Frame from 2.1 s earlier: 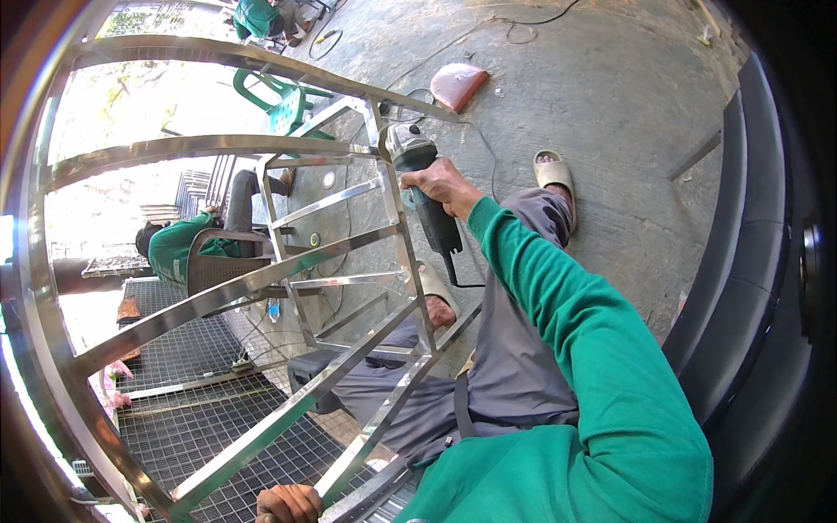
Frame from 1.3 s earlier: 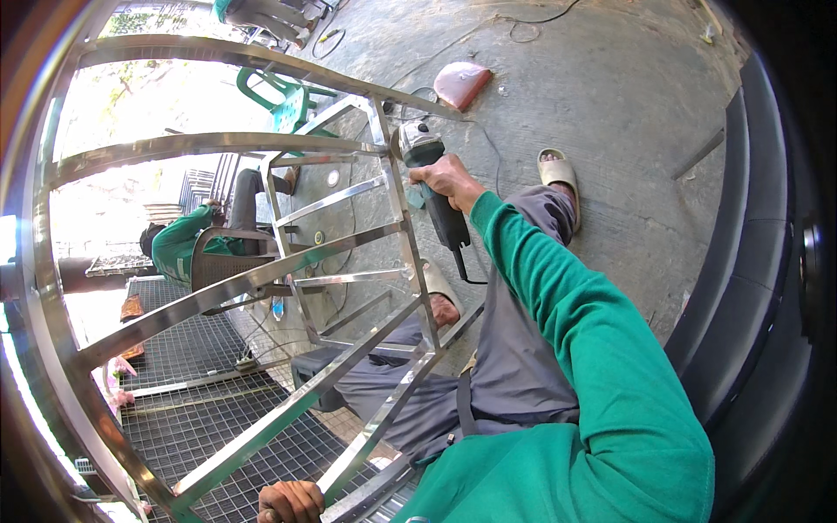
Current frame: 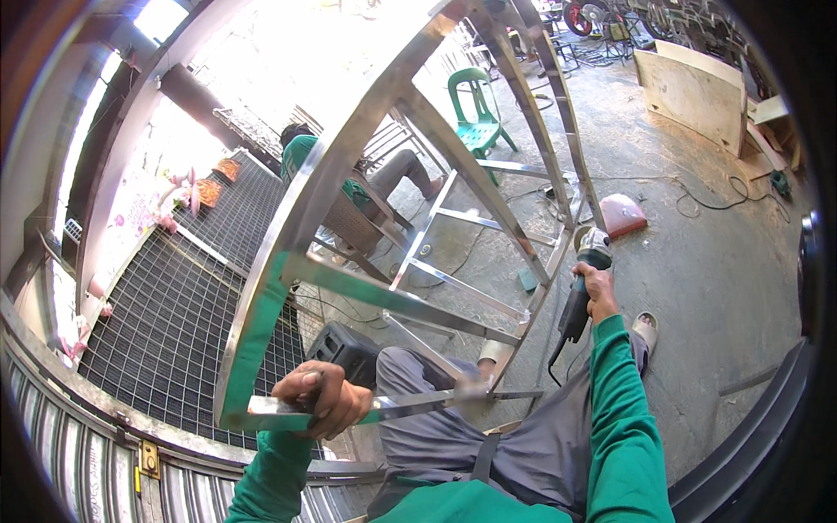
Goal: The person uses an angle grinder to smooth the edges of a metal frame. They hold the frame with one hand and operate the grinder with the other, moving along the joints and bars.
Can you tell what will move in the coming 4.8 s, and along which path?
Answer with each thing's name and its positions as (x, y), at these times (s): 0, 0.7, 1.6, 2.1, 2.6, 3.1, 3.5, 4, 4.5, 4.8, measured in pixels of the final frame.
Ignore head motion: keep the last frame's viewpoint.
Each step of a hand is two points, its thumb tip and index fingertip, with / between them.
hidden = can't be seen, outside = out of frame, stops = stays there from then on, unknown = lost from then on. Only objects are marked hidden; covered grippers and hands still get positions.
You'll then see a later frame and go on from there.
angle grinder: (585, 280) (593, 282) (601, 287) (609, 288) (626, 290) (598, 293) (493, 282) (335, 286) (310, 276) (310, 277)
stainless steel chair frame: (438, 235) (467, 180) (470, 219) (452, 247) (336, 231) (308, 211) stops
small dark polishing compound bar: (307, 392) hidden hidden (327, 250) (301, 256) (395, 346) hidden hidden hidden hidden
left hand: (305, 374)/(316, 414) (377, 215)/(403, 273) (398, 193)/(400, 213) (340, 241)/(342, 255) (314, 242)/(316, 249) (418, 347)/(399, 338) (522, 390)/(511, 334) (399, 366)/(390, 326) (367, 354)/(362, 318) (363, 355)/(356, 319)
right hand: (575, 266)/(579, 273) (586, 266)/(588, 271) (595, 267)/(597, 272) (603, 269)/(605, 274) (620, 273)/(620, 277) (584, 289)/(591, 279) (469, 329)/(476, 305) (315, 340)/(325, 299) (294, 320)/(303, 288) (293, 322)/(307, 285)

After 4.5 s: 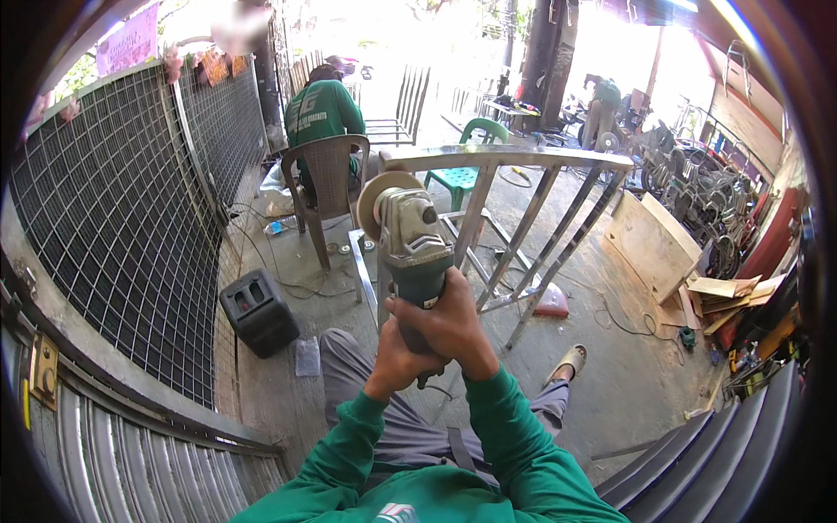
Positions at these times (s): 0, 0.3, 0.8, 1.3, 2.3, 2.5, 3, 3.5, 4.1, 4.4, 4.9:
angle grinder: (416, 264) (413, 265) (411, 260) (417, 257) (414, 264) (418, 258) (413, 266) (411, 264) (459, 272) (494, 244) (492, 237)
left hand: (446, 357)/(438, 322) (444, 357)/(433, 320) (441, 353)/(429, 322) (443, 355)/(431, 319) (439, 360)/(431, 326) (441, 358)/(431, 324) (440, 360)/(431, 323) (439, 357)/(429, 324) (459, 363)/(457, 335) (485, 336)/(480, 310) (482, 331)/(477, 308)
right hand: (393, 303)/(405, 272) (388, 304)/(404, 270) (386, 300)/(400, 266) (392, 295)/(404, 264) (388, 299)/(399, 271) (390, 296)/(402, 267) (389, 300)/(400, 273) (384, 300)/(398, 267) (430, 300)/(441, 279) (471, 267)/(476, 254) (469, 260)/(474, 247)

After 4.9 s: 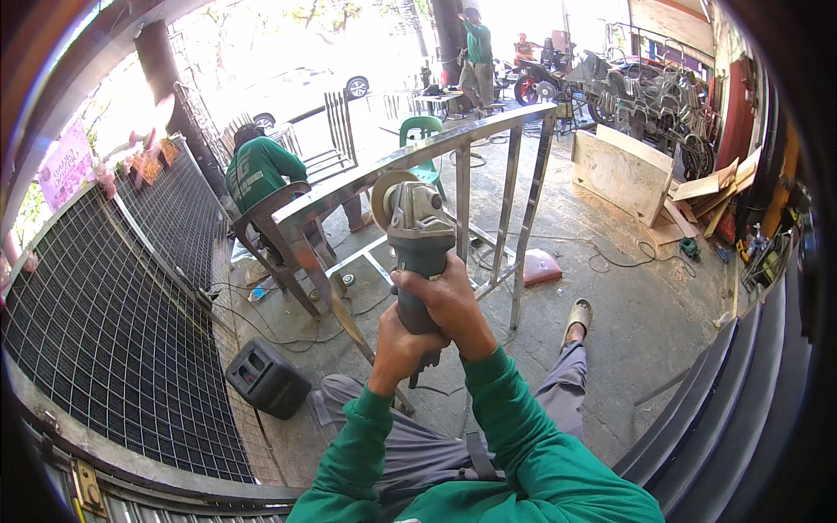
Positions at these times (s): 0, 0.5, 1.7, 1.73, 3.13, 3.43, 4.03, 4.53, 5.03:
angle grinder: (418, 246) (420, 244) (491, 218) (489, 216) (488, 214) (488, 214) (519, 220) (538, 184) (536, 179)
left hand: (444, 340)/(434, 318) (442, 338)/(433, 318) (506, 302)/(500, 284) (505, 299)/(499, 282) (507, 293)/(498, 278) (507, 291)/(500, 278) (522, 290)/(518, 279) (542, 240)/(540, 235) (540, 238)/(537, 233)
right hand: (399, 278)/(404, 262) (398, 277)/(404, 262) (476, 240)/(477, 229) (475, 236)/(476, 226) (471, 228)/(474, 222) (471, 227)/(472, 220) (503, 228)/(505, 221) (525, 183)/(523, 180) (522, 180)/(521, 178)

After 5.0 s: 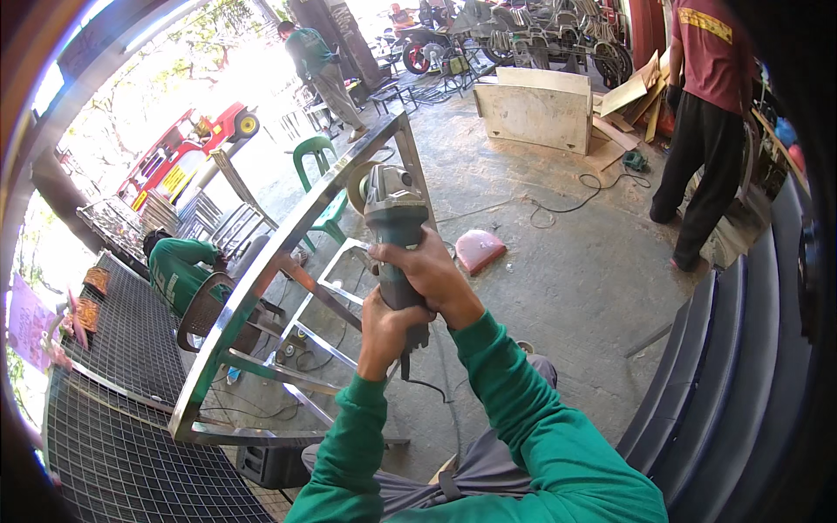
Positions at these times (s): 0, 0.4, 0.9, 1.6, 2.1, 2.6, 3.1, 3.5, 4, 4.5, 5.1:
angle grinder: (396, 235) (397, 233) (397, 236) (439, 243) (447, 194) (429, 174) (430, 168) (429, 163) (429, 170) stops
left hand: (423, 312)/(422, 299) (423, 308)/(423, 297) (426, 310)/(424, 299) (438, 323)/(418, 301) (314, 282)/(311, 287) (312, 276)/(319, 296) stops
right hand: (376, 252)/(380, 238) (376, 247)/(379, 237) (374, 248)/(378, 239) (422, 244)/(421, 238) (428, 189)/(430, 184) (410, 170)/(413, 166) (409, 162)/(412, 162) (408, 154)/(411, 155) (410, 162)/(412, 165) stops

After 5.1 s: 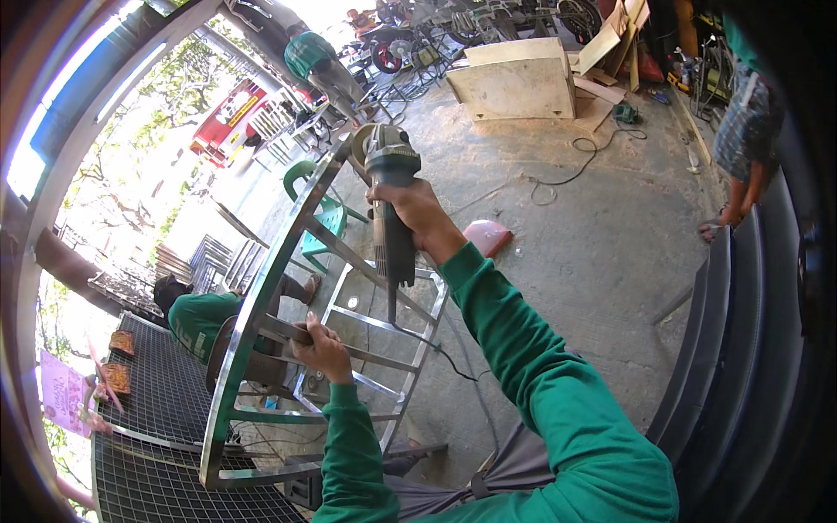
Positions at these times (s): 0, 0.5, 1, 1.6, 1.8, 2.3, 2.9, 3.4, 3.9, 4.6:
angle grinder: (394, 195) (391, 183) (456, 246) (511, 315) (506, 324) (494, 337) (491, 318) (488, 319) (487, 319) (503, 313)
stainless steel chair frame: (322, 315) (321, 314) (322, 313) (359, 332) (356, 336) (348, 351) (346, 344) (332, 352) (329, 357) (335, 345)
small dark polishing compound bar: (301, 336) (300, 334) (299, 330) (291, 334) (291, 333) (292, 323) (294, 323) (300, 318) (302, 319) hidden
left hand: (308, 314)/(316, 329) (308, 313)/(318, 330) (309, 311)/(318, 320) (300, 311)/(311, 328) (301, 310)/(311, 329) (305, 308)/(310, 323) (298, 304)/(312, 319) (300, 298)/(318, 314) (305, 298)/(321, 317) (338, 337)/(358, 345)
right hand: (370, 191)/(374, 192) (366, 180)/(370, 180) (436, 247)/(440, 243) (498, 312)/(501, 314) (495, 318)/(495, 321) (480, 331)/(483, 334) (478, 309)/(479, 311) (477, 305)/(476, 309) (476, 304)/(477, 309) (493, 297)/(495, 300)

